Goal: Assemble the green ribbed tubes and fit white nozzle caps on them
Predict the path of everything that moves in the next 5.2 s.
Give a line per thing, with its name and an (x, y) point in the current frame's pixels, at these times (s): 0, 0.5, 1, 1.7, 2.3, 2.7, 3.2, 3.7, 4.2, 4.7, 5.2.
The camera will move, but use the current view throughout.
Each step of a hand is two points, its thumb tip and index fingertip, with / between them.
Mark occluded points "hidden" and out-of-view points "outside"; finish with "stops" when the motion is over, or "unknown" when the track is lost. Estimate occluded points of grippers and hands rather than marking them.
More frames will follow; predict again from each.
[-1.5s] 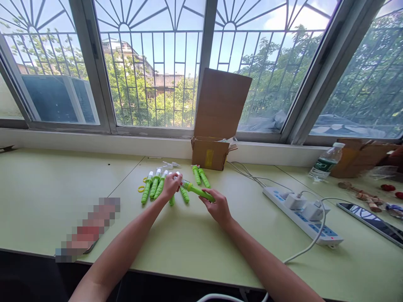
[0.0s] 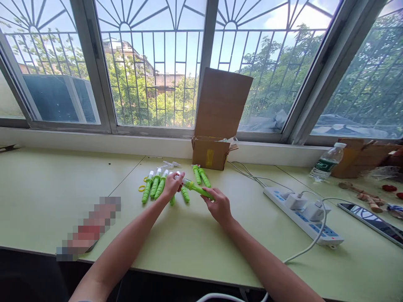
green ribbed tube: (199, 190) (198, 192) (196, 194) (196, 196) (196, 191) (194, 195) (193, 196) (196, 194) stops
left hand: (185, 173)/(183, 181) (183, 176)/(181, 182) (181, 177)/(180, 183) (183, 174)/(181, 181) (179, 169)/(182, 177) (179, 173)/(175, 182) (180, 174)/(175, 183) (182, 173)/(180, 182) (180, 177)/(177, 184) (180, 177)/(175, 184) (183, 175)/(179, 185)
right hand: (203, 196)/(202, 189) (201, 198)/(200, 191) (199, 198)/(196, 198) (201, 195)/(199, 203) (204, 197)/(198, 190) (197, 204)/(195, 193) (198, 198)/(197, 205) (197, 201)/(196, 192) (197, 203)/(196, 194) (198, 197)/(198, 206) (198, 200)/(196, 194)

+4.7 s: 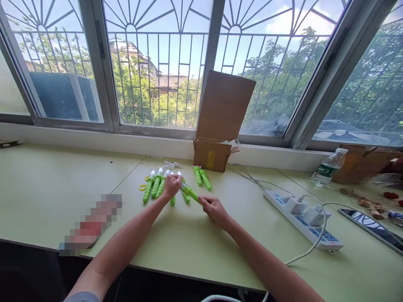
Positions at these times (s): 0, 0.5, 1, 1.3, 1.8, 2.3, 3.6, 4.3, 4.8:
white nozzle cap: (183, 185) (182, 186) (182, 185) (182, 186) (184, 186) (184, 184) (183, 186) (189, 180) (193, 183)
left hand: (181, 178)/(176, 185) (184, 175)/(180, 185) (181, 176)/(176, 184) (181, 177)/(176, 185) (183, 174)/(177, 185) (184, 173)/(182, 184) (182, 176)/(177, 186) (183, 175)/(182, 173) (194, 189)/(196, 182)
right hand: (199, 198)/(198, 207) (199, 201)/(197, 195) (198, 202)/(196, 194) (198, 199)/(193, 199) (202, 198)/(203, 206) (200, 200)/(199, 191) (197, 201)/(199, 209) (200, 200)/(199, 195) (204, 200)/(202, 194)

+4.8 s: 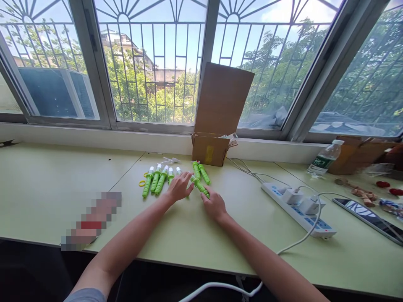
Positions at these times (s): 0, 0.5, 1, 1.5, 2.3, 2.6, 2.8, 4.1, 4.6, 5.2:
green ribbed tube: (200, 187) (199, 189) (197, 190) (193, 191) (189, 189) stops
white nozzle cap: (192, 178) (188, 176) (184, 175) (183, 172) stops
left hand: (193, 184)/(194, 176) (193, 188)/(196, 179) (193, 189)/(196, 186) (195, 189)/(193, 183) (191, 187)/(193, 184) (191, 185)/(193, 184) (194, 186)/(194, 185) (194, 187)/(193, 186) (194, 187)/(193, 186) (193, 187)/(191, 181)
right hand: (203, 194)/(201, 188) (201, 195)/(201, 185) (199, 199)/(198, 185) (196, 200)/(195, 185) (196, 202)/(192, 194) stops

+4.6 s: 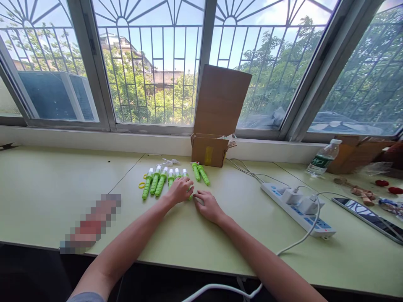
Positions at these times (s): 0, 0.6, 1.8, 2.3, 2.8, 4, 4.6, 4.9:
green ribbed tube: (190, 188) (189, 188) (200, 178) (197, 181) (201, 178) (194, 190) (192, 188) (191, 187)
white nozzle cap: (184, 172) (184, 172) (201, 159) (190, 165) (197, 159) (186, 176) (187, 173) (187, 173)
left hand: (193, 188)/(193, 187) (193, 188)/(191, 182) (200, 191)/(196, 174) (202, 193)/(198, 177) (202, 191)/(199, 183) (189, 188)/(186, 185) (189, 188)/(186, 185) (189, 184)/(185, 183)
right hand: (197, 202)/(192, 196) (194, 200)/(193, 194) (198, 200)/(197, 194) (200, 194)/(198, 193) (201, 191)/(200, 195) (195, 199)/(198, 197) (194, 201)/(194, 191) (195, 199)/(194, 190)

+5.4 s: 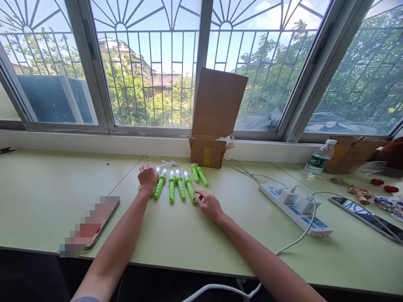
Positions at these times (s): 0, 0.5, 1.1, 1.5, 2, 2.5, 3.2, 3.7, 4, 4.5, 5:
left hand: (153, 169)/(152, 168) (142, 179)/(144, 178) (141, 180)/(142, 180) (143, 172)/(143, 171) (169, 170)/(170, 168) (173, 173)/(174, 172) stops
right hand: (196, 198)/(194, 192) (196, 198)/(194, 192) (199, 196)/(196, 190) (204, 193)/(204, 184) (200, 196)/(202, 185) stops

